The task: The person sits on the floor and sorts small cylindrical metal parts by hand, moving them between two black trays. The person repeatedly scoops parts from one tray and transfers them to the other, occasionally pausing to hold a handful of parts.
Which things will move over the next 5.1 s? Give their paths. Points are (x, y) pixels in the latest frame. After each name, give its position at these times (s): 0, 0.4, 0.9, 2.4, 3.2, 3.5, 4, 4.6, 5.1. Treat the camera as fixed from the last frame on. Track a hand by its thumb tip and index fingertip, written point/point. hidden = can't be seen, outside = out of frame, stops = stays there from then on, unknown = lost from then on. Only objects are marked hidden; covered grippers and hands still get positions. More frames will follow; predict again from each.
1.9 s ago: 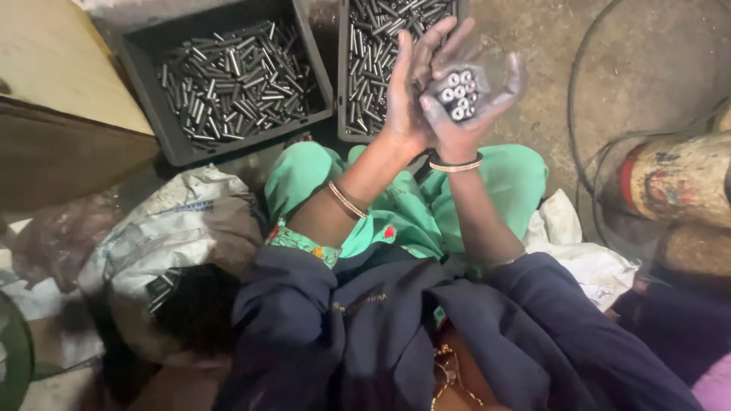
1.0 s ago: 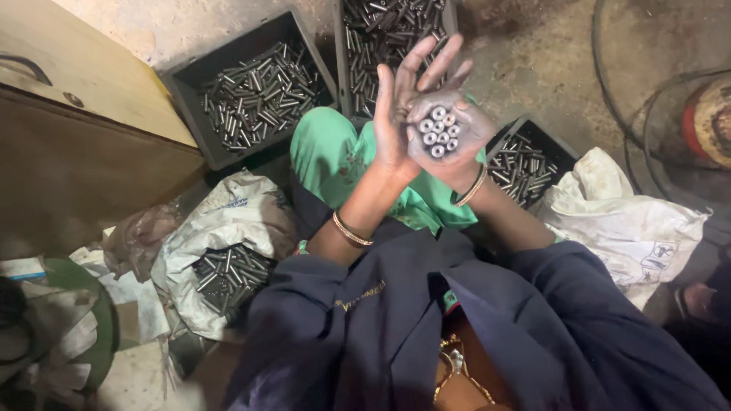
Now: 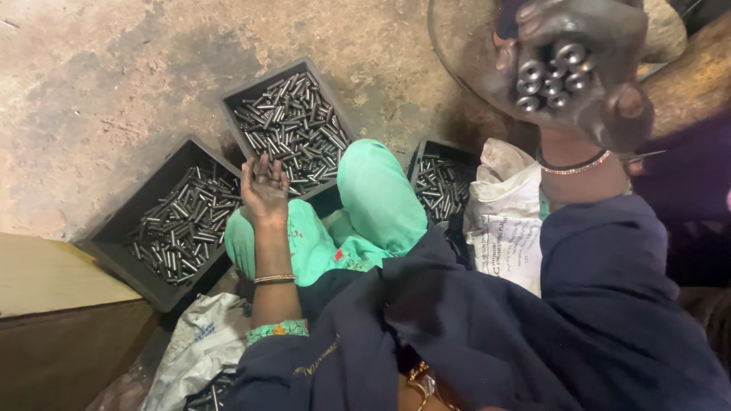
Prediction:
handful of hollow metal cylinders: (553, 78) (574, 85) (555, 97) (567, 71) (580, 114) (507, 94) (466, 125) (459, 121) (443, 124)
left hand: (243, 166)/(252, 160) (242, 167)/(249, 161) (238, 171)/(244, 162) (224, 179)/(228, 171) (222, 182)/(226, 172) (224, 180)/(226, 173) (221, 180)/(227, 169) stops
right hand: (570, 94)/(525, 35) (611, 103)/(545, 32) (615, 134)/(544, 51) (641, 120)/(574, 30) (629, 119)/(589, 79) (515, 81)/(544, 56) (475, 103)/(482, 91) (465, 93)/(470, 80) (445, 95)/(449, 83)

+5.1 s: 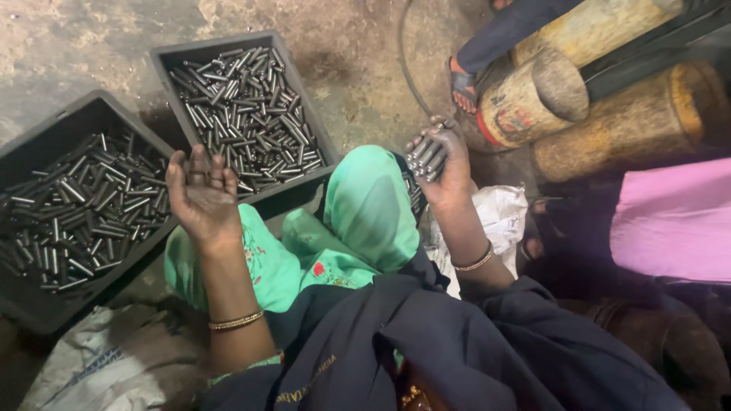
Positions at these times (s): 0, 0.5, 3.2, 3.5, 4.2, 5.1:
right hand: (434, 132)/(437, 121) (447, 125)/(446, 115) (296, 134)/(306, 125) (267, 167)/(288, 130) (270, 178)/(263, 150) (270, 175)/(255, 148)

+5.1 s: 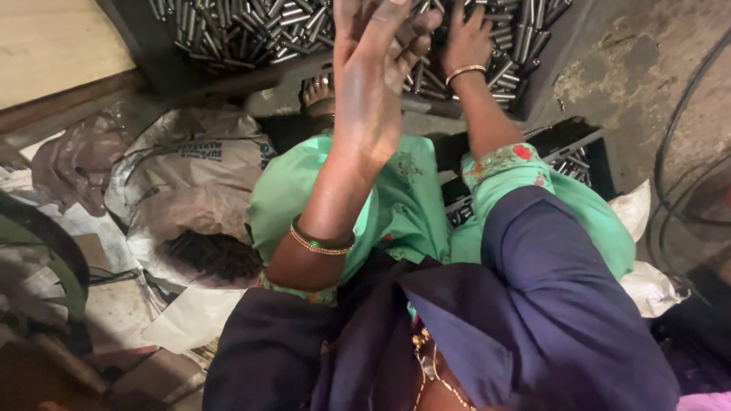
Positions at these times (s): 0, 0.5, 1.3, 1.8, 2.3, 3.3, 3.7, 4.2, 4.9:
handful of hollow metal cylinders: hidden hidden (538, 63) (554, 26) (588, 3) (572, 23) (557, 25) (546, 3) (492, 69)
left hand: (393, 9)/outside (400, 2)/outside outside outside outside outside outside outside outside
right hand: (450, 29)/outside (456, 30)/outside (554, 23)/(534, 1) (543, 25)/(545, 6) outside (515, 36)/outside (490, 40)/outside outside (499, 32)/(489, 17)

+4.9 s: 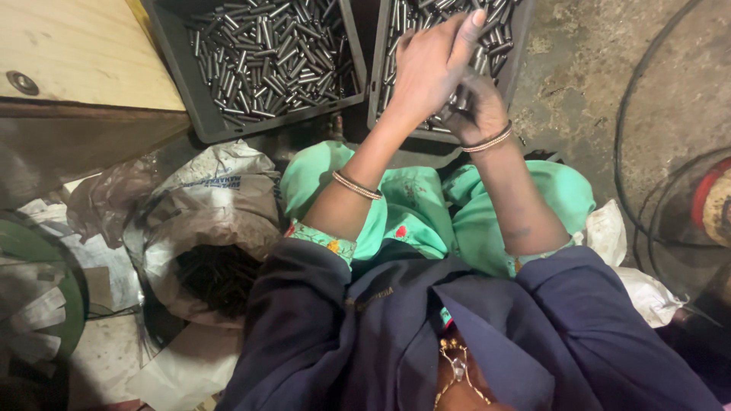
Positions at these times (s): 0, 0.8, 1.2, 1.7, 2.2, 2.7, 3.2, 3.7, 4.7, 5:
handful of hollow metal cylinders: (460, 98) (512, 63) (468, 70) (468, 60) (472, 46) (484, 52) (457, 77) (474, 93) (501, 198) (524, 185)
left hand: (477, 18)/(467, 39) (419, 9)/(462, 0) (392, 7)/outside (396, 1)/outside outside (390, 4)/outside (387, 0)/outside (427, 17)/outside (448, 108)/(515, 88) (461, 109)/(517, 84)
right hand: (461, 70)/(452, 63) (469, 68)/(543, 22) (425, 72)/(501, 35) (430, 70)/(524, 27) (435, 50)/(498, 17) (447, 51)/(506, 15) (421, 74)/(478, 41) (442, 86)/(486, 74) (460, 180)/(522, 187) (502, 172)/(559, 166)

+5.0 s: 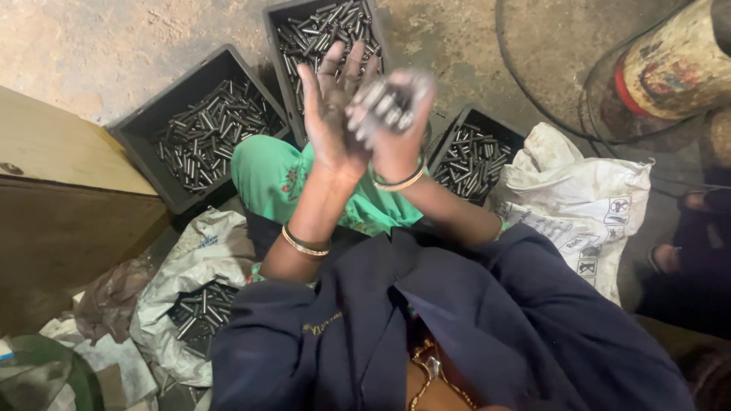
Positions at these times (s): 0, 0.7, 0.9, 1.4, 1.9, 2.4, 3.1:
handful of hollow metal cylinders: (386, 108) (480, 32) (482, 20) (495, 19) (499, 45) (533, 77) (500, 51)
left hand: (298, 71)/(341, 46) (270, 93)/(288, 83) (281, 94)/(295, 86) (304, 94)/(307, 90) (296, 99)/(297, 96) (294, 100)/(291, 97) (287, 89)/(283, 85)
right hand: (364, 107)/(398, 79) (443, 15)/outside (464, 1)/outside (527, 7)/outside (499, 37)/outside (492, 60)/(520, 28) (456, 28)/(472, 11)

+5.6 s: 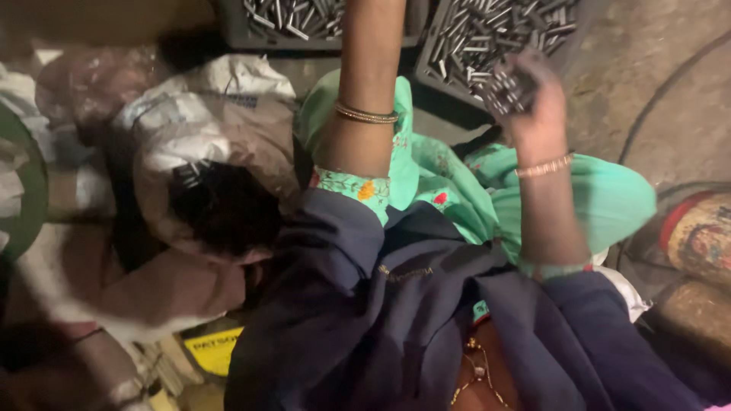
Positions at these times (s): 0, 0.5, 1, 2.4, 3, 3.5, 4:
right hand: (522, 57)/(525, 50) (416, 83)/(422, 71) (381, 141)/(386, 133) unknown

